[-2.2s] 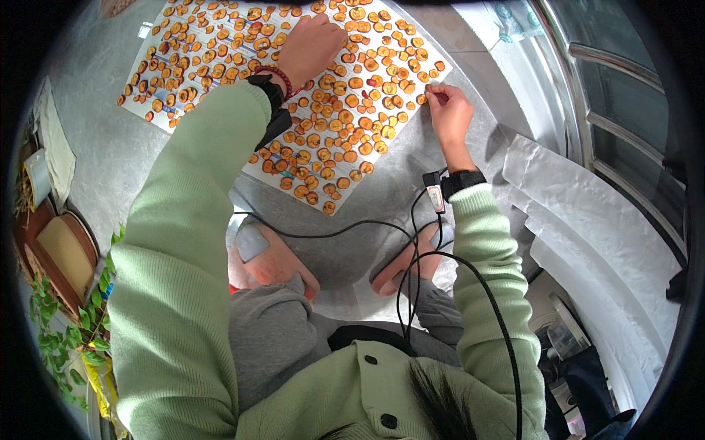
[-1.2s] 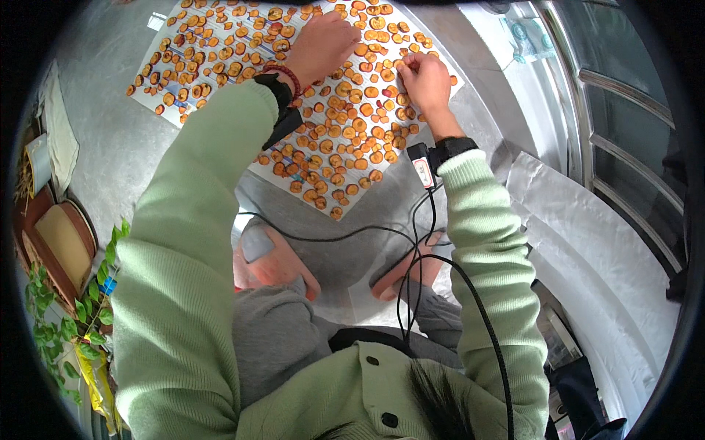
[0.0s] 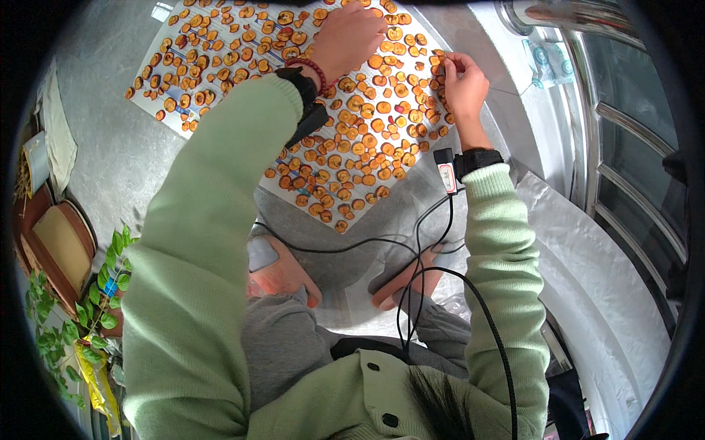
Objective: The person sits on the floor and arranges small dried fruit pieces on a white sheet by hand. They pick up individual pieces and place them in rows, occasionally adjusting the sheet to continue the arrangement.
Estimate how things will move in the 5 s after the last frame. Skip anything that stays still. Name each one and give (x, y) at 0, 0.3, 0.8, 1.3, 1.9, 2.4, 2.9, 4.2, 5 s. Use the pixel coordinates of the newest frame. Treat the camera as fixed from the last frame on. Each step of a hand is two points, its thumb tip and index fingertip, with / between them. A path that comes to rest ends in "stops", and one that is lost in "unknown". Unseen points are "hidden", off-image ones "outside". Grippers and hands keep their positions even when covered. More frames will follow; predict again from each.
left hand: (373, 41)/(374, 31) (387, 37)/(392, 25) (380, 37)/(387, 30) (385, 38)/(395, 29) (389, 40)/(392, 31) (364, 25)/(378, 14) (389, 16)/(389, 17) (361, 4)/(363, 0) (376, 6)/(375, 2)
right hand: (447, 60)/(449, 55) (445, 65)/(447, 59) (419, 45)/(423, 40) (429, 41)/(431, 33) (428, 42)/(431, 43) (427, 39)/(425, 30) (413, 31)/(419, 26) (399, 21)/(406, 18) (401, 14)/(409, 10)

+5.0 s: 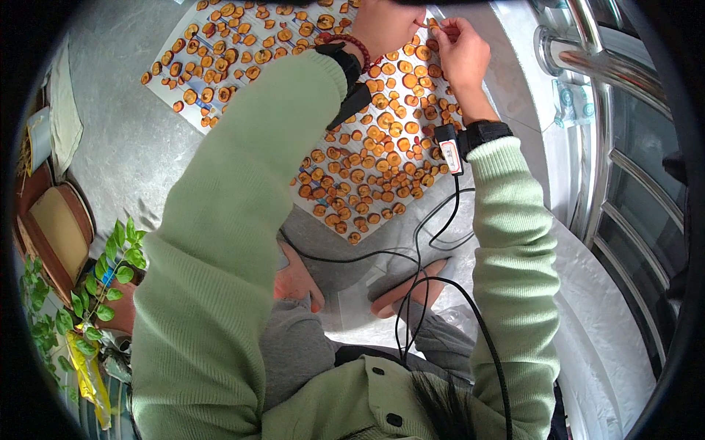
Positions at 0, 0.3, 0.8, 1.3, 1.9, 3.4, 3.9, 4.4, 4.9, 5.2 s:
left hand: (416, 24)/(416, 19) (418, 27)/(414, 27) (427, 18)/(423, 18) (434, 10)/(430, 12) (429, 21)/(429, 19) (338, 52)/(338, 53) (338, 53)/(339, 54) (343, 56)/(344, 52) (354, 57)/(354, 55) (361, 57)/(359, 50)
right hand: (437, 33)/(444, 30) (436, 35)/(441, 32) (438, 37)/(440, 32) (440, 37)/(438, 33) (446, 59)/(448, 56) (417, 62)/(419, 60) (415, 86)/(416, 74) (409, 78)/(411, 71) (401, 68)/(402, 64) (384, 74)/(389, 64)

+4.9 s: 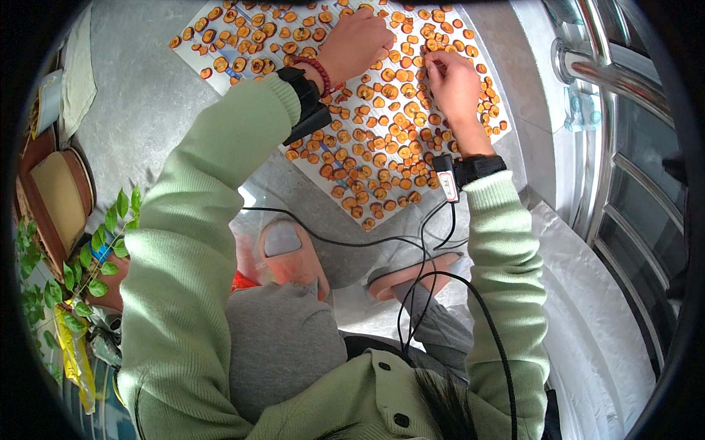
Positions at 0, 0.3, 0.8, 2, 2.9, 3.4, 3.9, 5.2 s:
dried fruit slice: hidden hidden hidden (418, 81) (402, 82) (402, 85) (394, 86) hidden
left hand: (385, 48)/(384, 45) (391, 48)/(389, 41) (396, 51)/(393, 46) (377, 65)/(381, 69) (395, 82)/(397, 73) (395, 88)/(398, 80) (357, 22)/(356, 10) (370, 15)/(373, 11)
right hand: (428, 63)/(429, 59) (411, 66)/(416, 58) (413, 64)/(417, 59) (421, 83)/(421, 78) (408, 84)/(406, 84) (403, 94)/(405, 90) (402, 89)/(405, 86) (436, 22)/(444, 17)

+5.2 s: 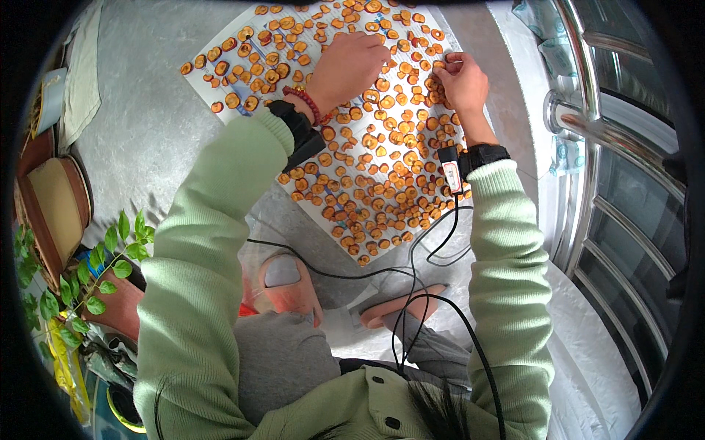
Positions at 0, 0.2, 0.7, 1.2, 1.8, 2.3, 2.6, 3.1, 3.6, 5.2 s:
dried fruit slice: hidden hidden hidden hidden (406, 47) (413, 59) (412, 66) (403, 67) (383, 82) hidden
left hand: (378, 62)/(381, 58) (379, 62)/(382, 58) (376, 63)/(380, 58) (367, 54)/(365, 52) (344, 51)/(348, 47) (353, 64)/(362, 56) (351, 60)/(365, 53) (357, 56)/(357, 52) (361, 67)/(365, 64) (349, 50)/(337, 45)
right hand: (438, 68)/(446, 63) (443, 67)/(445, 60) (442, 70)/(445, 66) (406, 53)/(410, 43) (411, 48)/(424, 51) (412, 61)/(419, 64) (411, 67)/(417, 69) (400, 76)/(404, 74) (382, 85)/(388, 77) (383, 77)/(385, 70)

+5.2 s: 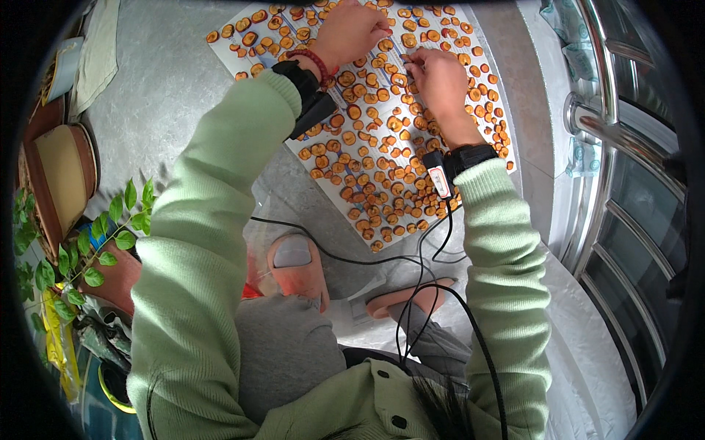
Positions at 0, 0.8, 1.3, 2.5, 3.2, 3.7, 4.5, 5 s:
left hand: (377, 35)/(364, 29) (355, 37)/(358, 20) (376, 63)/(379, 54) (373, 54)/(370, 48) (358, 59)/(360, 51) (337, 56)/(338, 43) (340, 56)/(341, 52) (338, 49)/(340, 38)
right hand: (411, 63)/(414, 57) (399, 73)/(405, 68) unknown

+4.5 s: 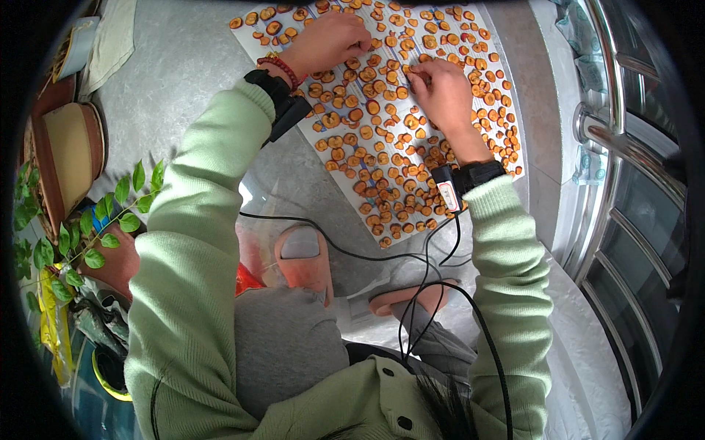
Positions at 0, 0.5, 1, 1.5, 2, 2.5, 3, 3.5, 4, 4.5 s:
left hand: (361, 52)/(362, 48) (359, 45)/(362, 34) (355, 66)/(353, 56) (362, 75)/(367, 64) (364, 75)/(365, 66) (368, 70)/(363, 63) (362, 68)/(358, 66) (371, 92)/(367, 85) (375, 90)/(371, 80) (369, 87)/(361, 82)
right hand: (414, 75)/(418, 72) (412, 72)/(415, 71) (411, 73)/(412, 70) (410, 76)/(412, 73) (414, 78)/(416, 76) (404, 90)/(404, 87) (384, 91)/(385, 81) (396, 90)/(392, 81) (398, 78)/(401, 75) (396, 80)/(398, 79)

